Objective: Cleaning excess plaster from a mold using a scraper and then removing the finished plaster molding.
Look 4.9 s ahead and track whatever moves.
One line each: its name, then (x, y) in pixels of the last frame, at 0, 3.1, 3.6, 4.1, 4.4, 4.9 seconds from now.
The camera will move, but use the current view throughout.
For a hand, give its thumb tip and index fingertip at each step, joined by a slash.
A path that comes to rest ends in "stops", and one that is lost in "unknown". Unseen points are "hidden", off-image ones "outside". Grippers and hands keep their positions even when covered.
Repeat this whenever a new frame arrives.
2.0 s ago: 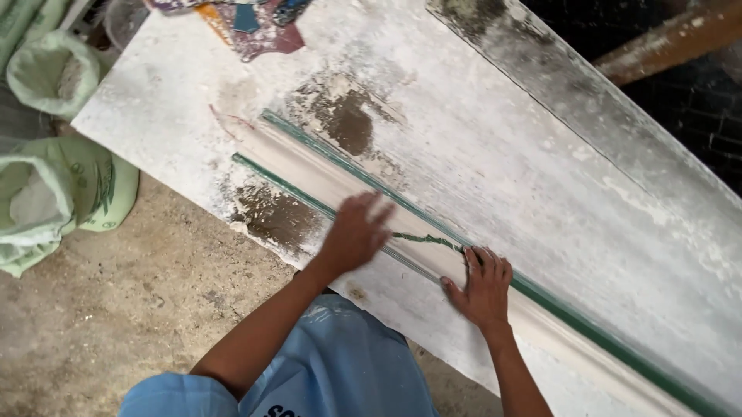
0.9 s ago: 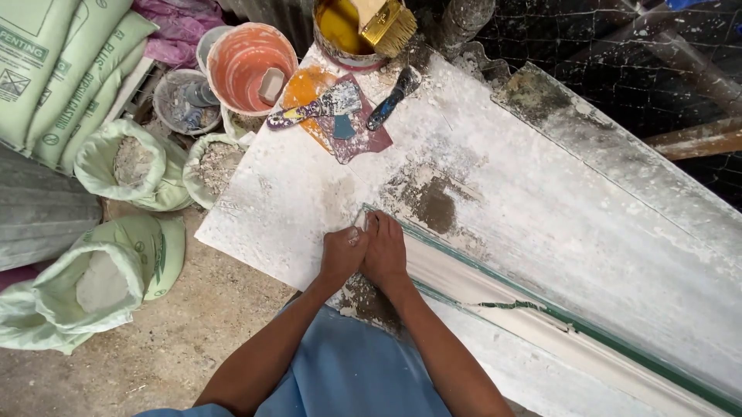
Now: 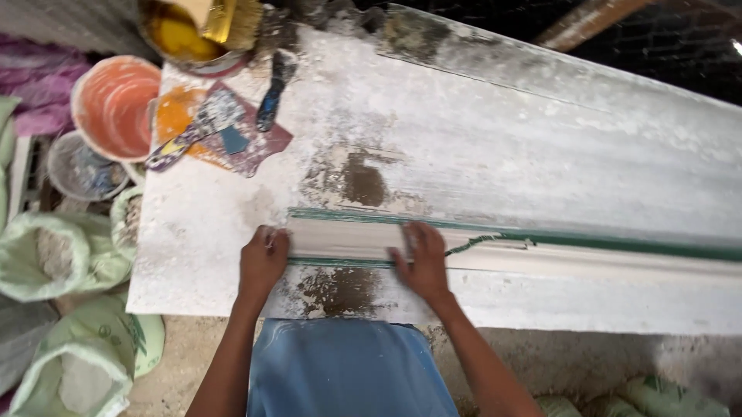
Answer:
long white plaster molding: (661, 262) (708, 277) (702, 270) (687, 266) (664, 265) (689, 260)
short plaster molding piece with string loop: (365, 240) hidden hidden (346, 240) stops
right hand: (392, 252)/(405, 226) outside outside (723, 229)/outside (693, 185)/(719, 183) unknown

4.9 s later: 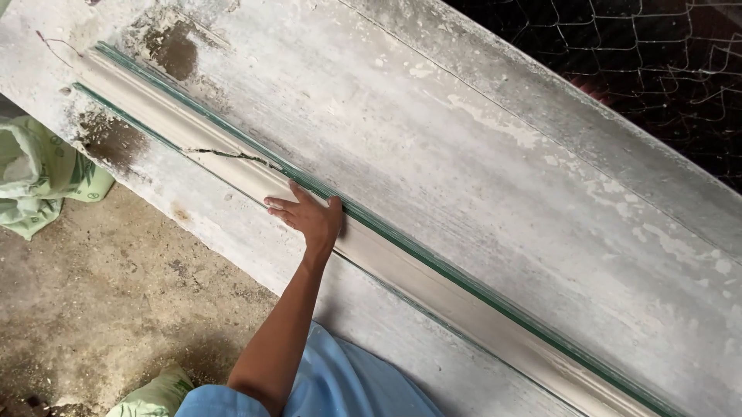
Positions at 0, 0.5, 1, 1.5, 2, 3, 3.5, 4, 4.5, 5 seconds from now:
long white plaster molding: (510, 338) (474, 316) (423, 301) (392, 279) (397, 279) (405, 283) (408, 287) (409, 286) (412, 290) (417, 292)
short plaster molding piece with string loop: (156, 114) (156, 114) (188, 126) (176, 118) (175, 114) (162, 111) (169, 116) (181, 121) (174, 117) (179, 120)
left hand: (331, 203)/(290, 183) (276, 185)/(233, 169) (77, 50)/(57, 47) (35, 20)/(50, 28) (19, 4)/(41, 14) outside/(20, 15) outside/(34, 16) (29, 7)/(52, 21) (14, 5)/(42, 21) (31, 13)/(56, 29)

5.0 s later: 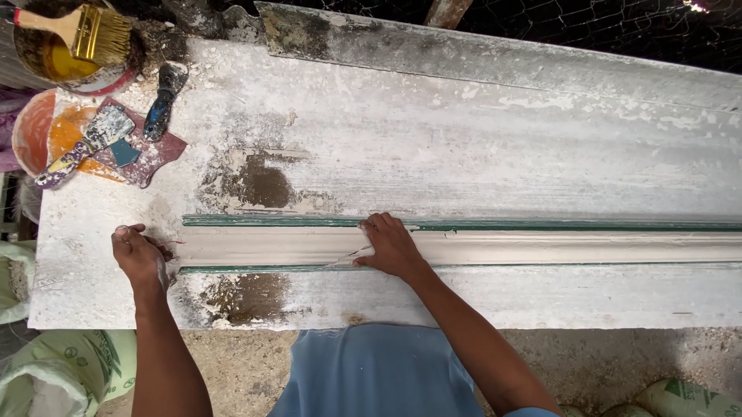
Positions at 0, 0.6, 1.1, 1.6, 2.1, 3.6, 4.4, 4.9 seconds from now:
long white plaster molding: (614, 247) (619, 251) (623, 252) (628, 253) (630, 252) (633, 250) (636, 253) (656, 249)
short plaster molding piece with string loop: (264, 246) (267, 246) (267, 248) (268, 250) (267, 253) (268, 261) (271, 262) (278, 262)
left hand: (120, 228)/(142, 230) (358, 264)/(356, 232) (356, 268)/(349, 230) (351, 272)/(352, 233) (348, 270)/(352, 229) (364, 239)/(348, 250) (365, 244)/(349, 248) (320, 241)/(310, 229)
right hand: (354, 266)/(362, 226) (359, 260)/(363, 228) (360, 262)/(364, 230) (384, 275)/(386, 232) (411, 272)/(425, 233) (412, 270)/(426, 242) (416, 272)/(424, 242) (543, 277)/(562, 269)

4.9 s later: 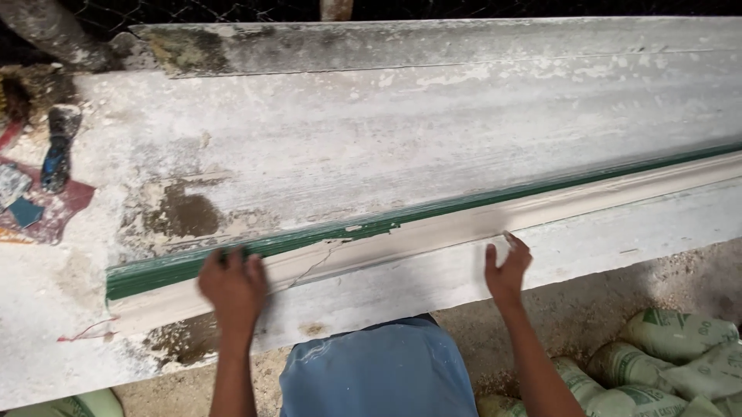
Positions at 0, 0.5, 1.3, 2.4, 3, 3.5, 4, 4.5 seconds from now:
long white plaster molding: (580, 199) (587, 202) (550, 214) (545, 215) (548, 217) (561, 211) (571, 208) (571, 208)
short plaster molding piece with string loop: (215, 290) (212, 293) (202, 306) (228, 339) (302, 354) (370, 320) (401, 295) (447, 233)
left hand: (256, 258)/(244, 249) (250, 272)/(225, 276) (264, 286)/(236, 286) (262, 317)/(259, 316) (301, 358)/(308, 339) (369, 302)/(341, 277) (382, 266)/(367, 252) (447, 234)/(420, 239)
right hand: (487, 247)/(503, 235) (388, 254)/(384, 225) (315, 268)/(313, 250) (312, 271)/(314, 253) (321, 262)/(318, 226) (331, 250)/(332, 239) (432, 337)/(399, 304) (485, 239)/(474, 230)

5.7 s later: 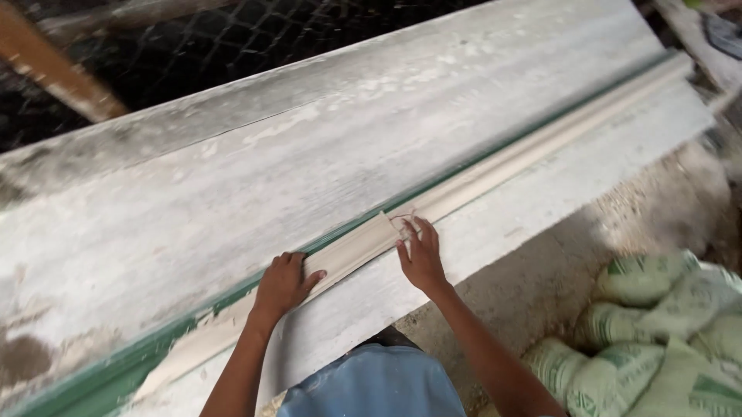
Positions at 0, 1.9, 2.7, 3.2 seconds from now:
long white plaster molding: (458, 189) (519, 165) (516, 179) (524, 183)
short plaster molding piece with string loop: (311, 271) (301, 317) (310, 321) (311, 334)
left hand: (323, 271)/(303, 261) (316, 318)/(303, 308) (322, 318)/(322, 300) (324, 332)/(324, 314)
right hand: (399, 243)/(404, 224) (591, 158)/(590, 151) (593, 172)/(598, 159) (599, 167)/(608, 162)

